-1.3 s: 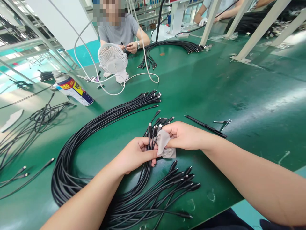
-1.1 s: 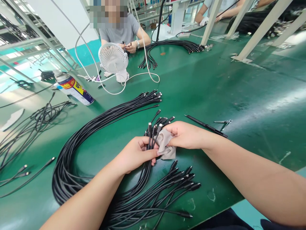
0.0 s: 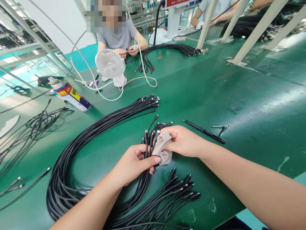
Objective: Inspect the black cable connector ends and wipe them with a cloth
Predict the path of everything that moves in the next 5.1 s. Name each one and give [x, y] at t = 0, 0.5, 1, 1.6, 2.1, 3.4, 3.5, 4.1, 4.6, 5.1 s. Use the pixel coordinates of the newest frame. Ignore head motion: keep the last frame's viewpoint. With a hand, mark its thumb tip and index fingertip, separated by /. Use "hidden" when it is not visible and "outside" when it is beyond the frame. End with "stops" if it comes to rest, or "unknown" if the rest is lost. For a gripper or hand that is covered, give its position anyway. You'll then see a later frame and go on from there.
grey wiping cloth: [163, 147] [165, 138] [168, 133] [167, 145] [166, 142] [167, 144] [166, 144] [169, 130] [169, 150] [168, 149]
small bunch of black cables: [144, 172] [144, 171] [145, 180] [146, 179] [145, 171] [143, 172] [143, 172] [145, 172] [149, 179] [146, 171]
left hand: [163, 160]/[158, 160] [162, 158]/[154, 161] [153, 176]/[150, 180] [159, 177]/[151, 173] [160, 153]/[157, 152] [159, 152]/[155, 157] [160, 151]/[155, 157] [158, 154]/[157, 159] [161, 171]/[160, 172] [161, 155]/[157, 153]
right hand: [159, 149]/[159, 148] [167, 137]/[164, 138] [163, 125]/[161, 128] [162, 152]/[162, 142] [157, 149]/[157, 144] [160, 141]/[158, 141] [162, 139]/[160, 141] [167, 126]/[164, 129] [157, 152]/[158, 150] [157, 151]/[159, 150]

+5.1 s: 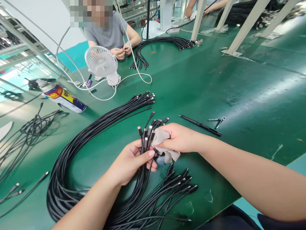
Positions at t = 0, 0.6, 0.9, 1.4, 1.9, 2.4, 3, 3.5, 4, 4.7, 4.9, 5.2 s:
grey wiping cloth: [164, 144] [161, 147] [165, 149] [164, 148] [163, 146] [163, 145] [166, 129] [164, 141] [166, 145] stops
small bunch of black cables: [142, 168] [143, 169] [143, 168] [143, 168] [144, 168] [144, 169] [144, 170] [143, 178] [142, 174] [143, 170] stops
left hand: [157, 151]/[153, 150] [156, 150]/[156, 154] [156, 149]/[156, 152] [155, 148]/[156, 151] [156, 149]/[156, 154] [157, 150]/[155, 155] [152, 153]/[157, 159] [145, 163]/[144, 172] [159, 164]/[146, 162] [158, 151]/[153, 151] stops
right hand: [153, 148]/[155, 146] [158, 159]/[153, 151] [156, 152]/[155, 151] [158, 151]/[154, 151] [157, 150]/[156, 146] [154, 140]/[156, 141] [158, 123]/[157, 128] [154, 133]/[153, 133] [158, 147]/[162, 144] [156, 145]/[159, 144] [156, 148]/[160, 144] [158, 143]/[160, 143]

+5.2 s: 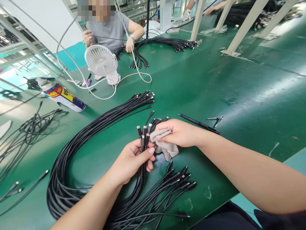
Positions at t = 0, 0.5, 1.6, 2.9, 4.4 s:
grey wiping cloth: [164, 144] [163, 146] [165, 142] [162, 131] [161, 147]
left hand: [158, 148]/[153, 148] [158, 149]/[154, 148] [156, 149]/[152, 148] [155, 151]/[150, 155] [162, 155]/[155, 151]
right hand: [158, 141]/[160, 141] [154, 146]/[157, 143] [155, 144]/[159, 137] [154, 125]/[156, 129] [154, 152]/[148, 150]

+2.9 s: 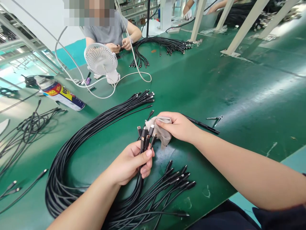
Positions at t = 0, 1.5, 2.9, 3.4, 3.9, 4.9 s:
grey wiping cloth: [162, 130] [160, 145] [161, 144] [157, 135] [165, 121] [157, 129]
small bunch of black cables: [141, 170] [142, 166] [142, 165] [142, 163] [143, 165] [140, 163]
left hand: [154, 150]/[150, 155] [162, 154]/[154, 151] [160, 152]/[150, 151] [156, 148]/[152, 149] [159, 156]/[154, 152] [159, 153]/[153, 147]
right hand: [153, 124]/[155, 129] [154, 151]/[148, 149] [153, 144]/[154, 143] [158, 134]/[159, 137] [162, 109]/[168, 121] [158, 119]/[160, 124]

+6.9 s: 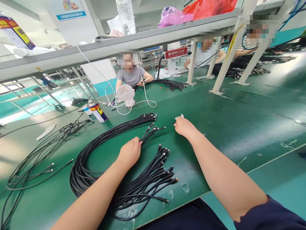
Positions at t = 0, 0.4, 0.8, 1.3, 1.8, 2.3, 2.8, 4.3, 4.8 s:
small bunch of black cables: [142, 140] [141, 140] [140, 139] [137, 140] [142, 144] [147, 146] [148, 148] stops
black pen-like tool: hidden [174, 120] [172, 133] [173, 137] [172, 141] [160, 132] hidden [160, 136] [160, 135]
left hand: [140, 143]/[139, 146] [143, 141]/[141, 144] [142, 138]/[138, 144] [141, 139]/[137, 143] [145, 143]/[142, 148] [153, 148]/[147, 154] [152, 145]/[153, 153] [152, 148]/[151, 156] [156, 146]/[156, 152]
right hand: [172, 126]/[175, 124] [172, 121]/[174, 121] [159, 123]/[160, 124] [160, 126]/[160, 128] [160, 121]/[157, 122] [149, 130]/[147, 131] [147, 139]/[143, 131] [147, 139]/[147, 135] [147, 137]/[145, 134]

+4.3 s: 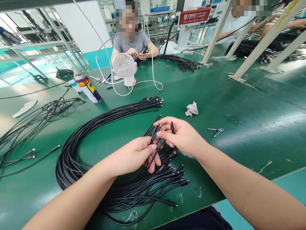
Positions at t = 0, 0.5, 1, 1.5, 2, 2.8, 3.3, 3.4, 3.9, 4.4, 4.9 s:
small bunch of black cables: [153, 144] [155, 144] [157, 139] [148, 142] [150, 141] [150, 141] [150, 140] [150, 140] [148, 144] [148, 141] [146, 139]
black pen-like tool: [173, 130] [174, 129] [176, 126] [176, 121] [168, 131] [159, 135] [159, 134] [160, 134] [172, 128] [180, 121] [179, 120]
left hand: [162, 146]/[160, 156] [170, 145]/[166, 150] [173, 138]/[167, 147] [159, 134]/[158, 136] [165, 138]/[164, 142] [161, 139]/[159, 141] [160, 139]/[160, 142] [160, 139]/[160, 141] [155, 142]/[166, 129] [156, 140]/[160, 139] [155, 138]/[156, 138]
right hand: [155, 133]/[154, 125] [156, 130]/[151, 125] [157, 125]/[152, 125] [164, 121]/[162, 118] [157, 133]/[159, 137] [164, 134]/[159, 138] [163, 135]/[156, 135] [164, 135]/[156, 136] [161, 132]/[158, 129] [169, 120]/[168, 122] [169, 121]/[169, 106]

